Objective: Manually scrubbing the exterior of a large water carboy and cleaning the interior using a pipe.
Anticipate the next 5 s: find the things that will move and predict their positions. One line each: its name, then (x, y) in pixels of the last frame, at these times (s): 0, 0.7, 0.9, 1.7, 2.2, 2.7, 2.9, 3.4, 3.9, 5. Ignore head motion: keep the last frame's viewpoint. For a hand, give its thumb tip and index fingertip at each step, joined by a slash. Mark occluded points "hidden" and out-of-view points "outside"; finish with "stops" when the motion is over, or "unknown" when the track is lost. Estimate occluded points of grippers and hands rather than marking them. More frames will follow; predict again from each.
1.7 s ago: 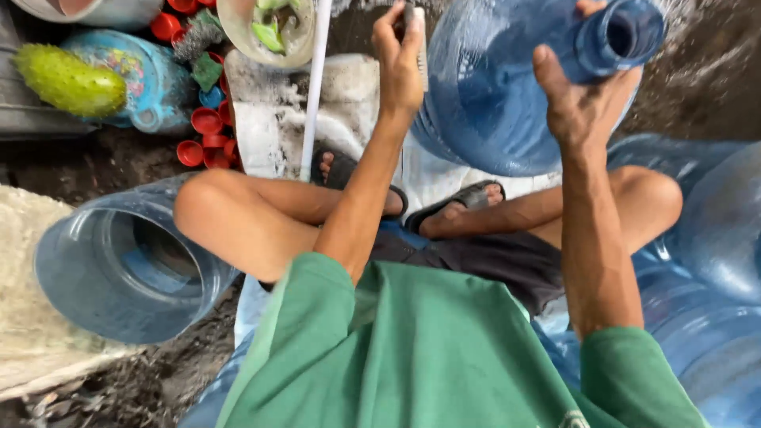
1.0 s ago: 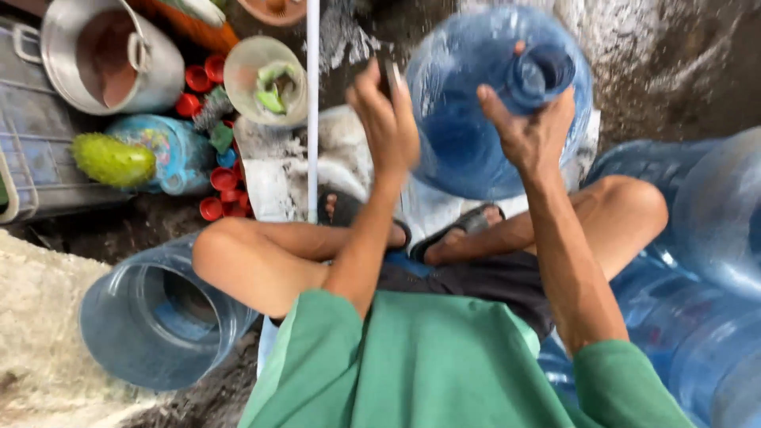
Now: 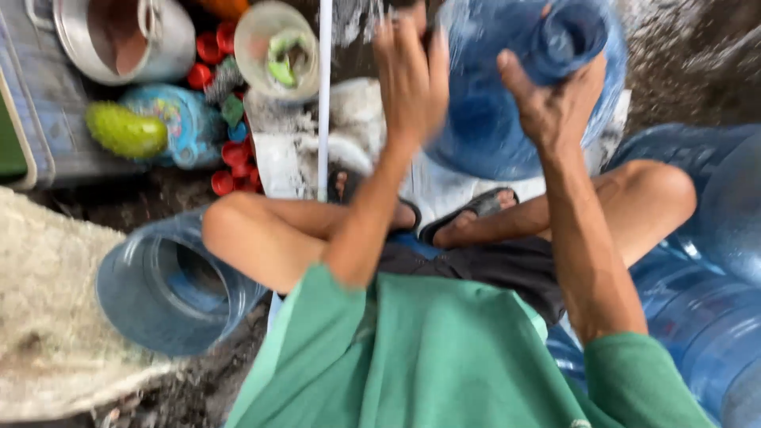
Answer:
large blue water carboy: (521, 81) (502, 86) (496, 85) (480, 85) (472, 91) (478, 77) (486, 73) (496, 74) (493, 77) (490, 76)
black scrub brush with white bristles: (425, 76) (403, 37) (447, 171) (395, 124) (408, 134) (423, 103) (429, 90) hidden hidden outside
right hand: (502, 50)/(546, 17) (505, 58)/(546, 22) (501, 53)/(537, 22) (482, 45)/(538, 19) (482, 56)/(504, 18) (482, 51)/(506, 16) (473, 54)/(502, 15) (490, 55)/(517, 13) (479, 73)/(487, 27) (490, 48)/(509, 16)

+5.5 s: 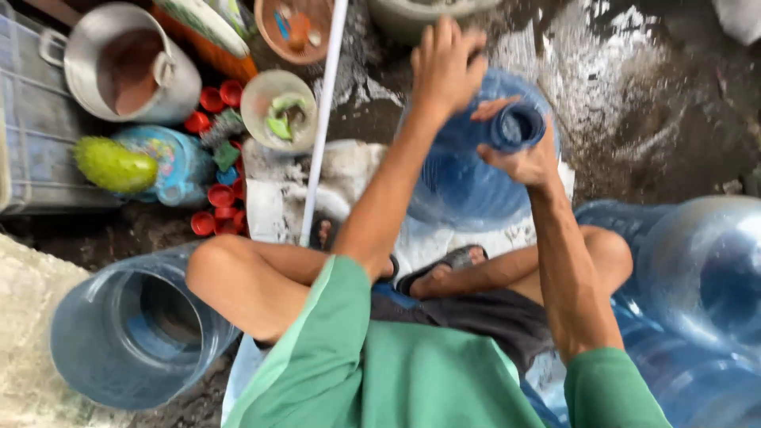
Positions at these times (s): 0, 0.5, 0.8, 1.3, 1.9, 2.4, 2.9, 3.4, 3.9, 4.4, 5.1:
large blue water carboy: (480, 150) (470, 150) (462, 152) (481, 150) (489, 162) (485, 162) (496, 155) (467, 149) stops
black scrub brush with white bristles: (471, 55) (412, 112) (410, 96) (388, 150) (407, 213) hidden hidden hidden (404, 137) (408, 198) (432, 196)
left hand: (484, 72)/(481, 55) (422, 94)/(420, 72) (405, 91)/(405, 75) (383, 144)/(374, 131) (413, 208)/(402, 183) (460, 98)/(457, 84) unknown
right hand: (470, 149)/(480, 122) (480, 152)/(483, 121) (476, 152)/(479, 124) (483, 156)/(485, 126) (484, 140)/(510, 119) (479, 145)/(498, 126) (481, 148)/(492, 126) (480, 146)/(492, 123) (481, 143)/(493, 118) (488, 147)/(492, 122) (484, 147)/(488, 127)

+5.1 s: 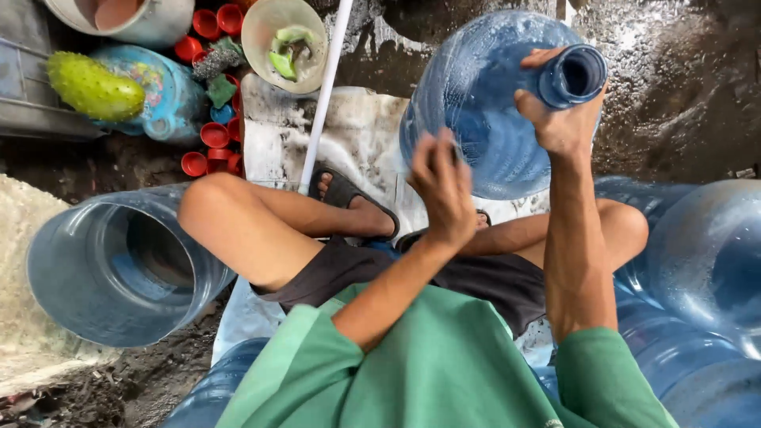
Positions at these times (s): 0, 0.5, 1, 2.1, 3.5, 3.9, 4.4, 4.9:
large blue water carboy: (497, 105) (510, 106) (510, 119) (514, 127) (506, 122) (511, 121) (517, 131) (518, 140)
black scrub brush with white bristles: (452, 155) hidden hidden (416, 96) (407, 114) (432, 133) (469, 91) (456, 73)
left hand: (450, 149)/(432, 121) (476, 68)/(477, 57) (460, 90)/(456, 56) (409, 69)/(404, 40) (418, 104)/(418, 92) (444, 126)/(445, 115) (483, 84)/(483, 65) (466, 67)/(462, 54)
right hand: (521, 102)/(529, 78) (519, 100)/(524, 72) (519, 100)/(521, 75) (517, 72)/(548, 68) (503, 93)/(524, 85) (508, 93)/(534, 84) (505, 100)/(526, 87) (503, 103)/(520, 95)

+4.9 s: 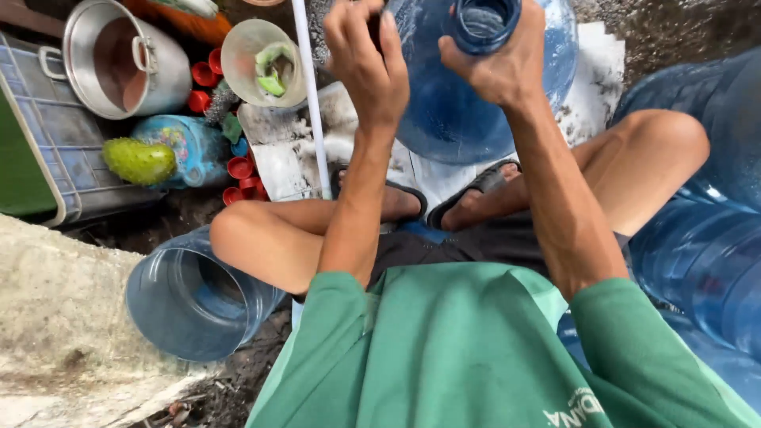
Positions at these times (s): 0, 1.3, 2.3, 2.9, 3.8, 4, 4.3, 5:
large blue water carboy: (476, 71) hidden (459, 78) (462, 77) (452, 79) (454, 78) (459, 77) (472, 59)
black scrub brush with white bristles: (378, 29) (375, 57) (376, 65) (367, 30) (375, 63) (366, 96) (384, 109) (397, 104)
left hand: (384, 18)/(376, 6) (398, 54)/(393, 46) (389, 63)/(383, 58) (378, 30)/(376, 31) (349, 27)/(363, 19) (345, 68)/(359, 65) (367, 89)/(368, 82) (419, 105)/(395, 74)

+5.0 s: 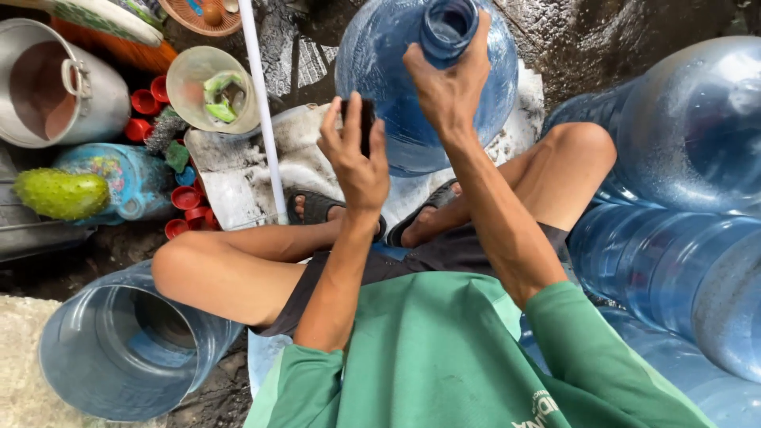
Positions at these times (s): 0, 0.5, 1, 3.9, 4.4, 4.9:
large blue water carboy: (426, 81) (403, 101) (419, 87) hidden hidden outside
black scrub brush with white bristles: (359, 124) (373, 18) (315, 129) (375, 142) stops
left hand: (380, 123)/(356, 95) (382, 3)/outside (312, 124)/(313, 111) unknown
right hand: (410, 42)/(448, 10) (387, 98)/(384, 65) (430, 62)/(445, 32) unknown

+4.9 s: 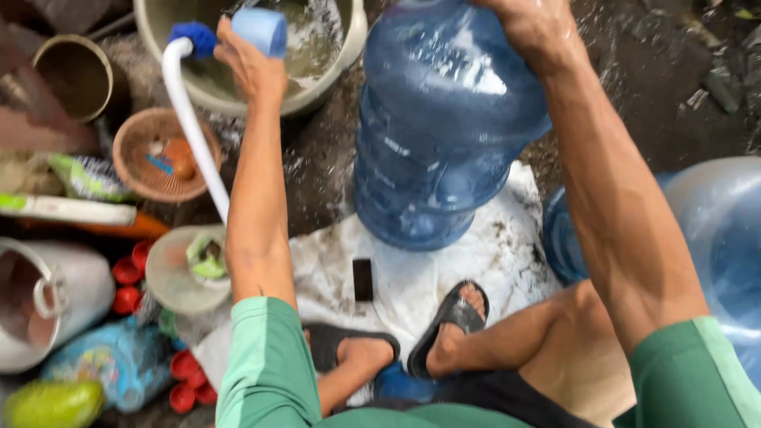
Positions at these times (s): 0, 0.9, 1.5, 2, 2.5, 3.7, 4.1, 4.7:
large blue water carboy: (442, 119) (430, 203) (454, 261) (447, 230) (440, 203) (473, 216) (488, 245) (469, 248)
light blue plastic water scoop: (259, 32) (351, 37) (409, 146) hidden hidden (431, 90) (449, 124) hidden
left hand: (265, 63)/(227, 22) (343, 49)/(339, 27) (370, 109)/(364, 110) unknown
right hand: outside (390, 175)/(412, 125) (408, 210)/(433, 186) unknown

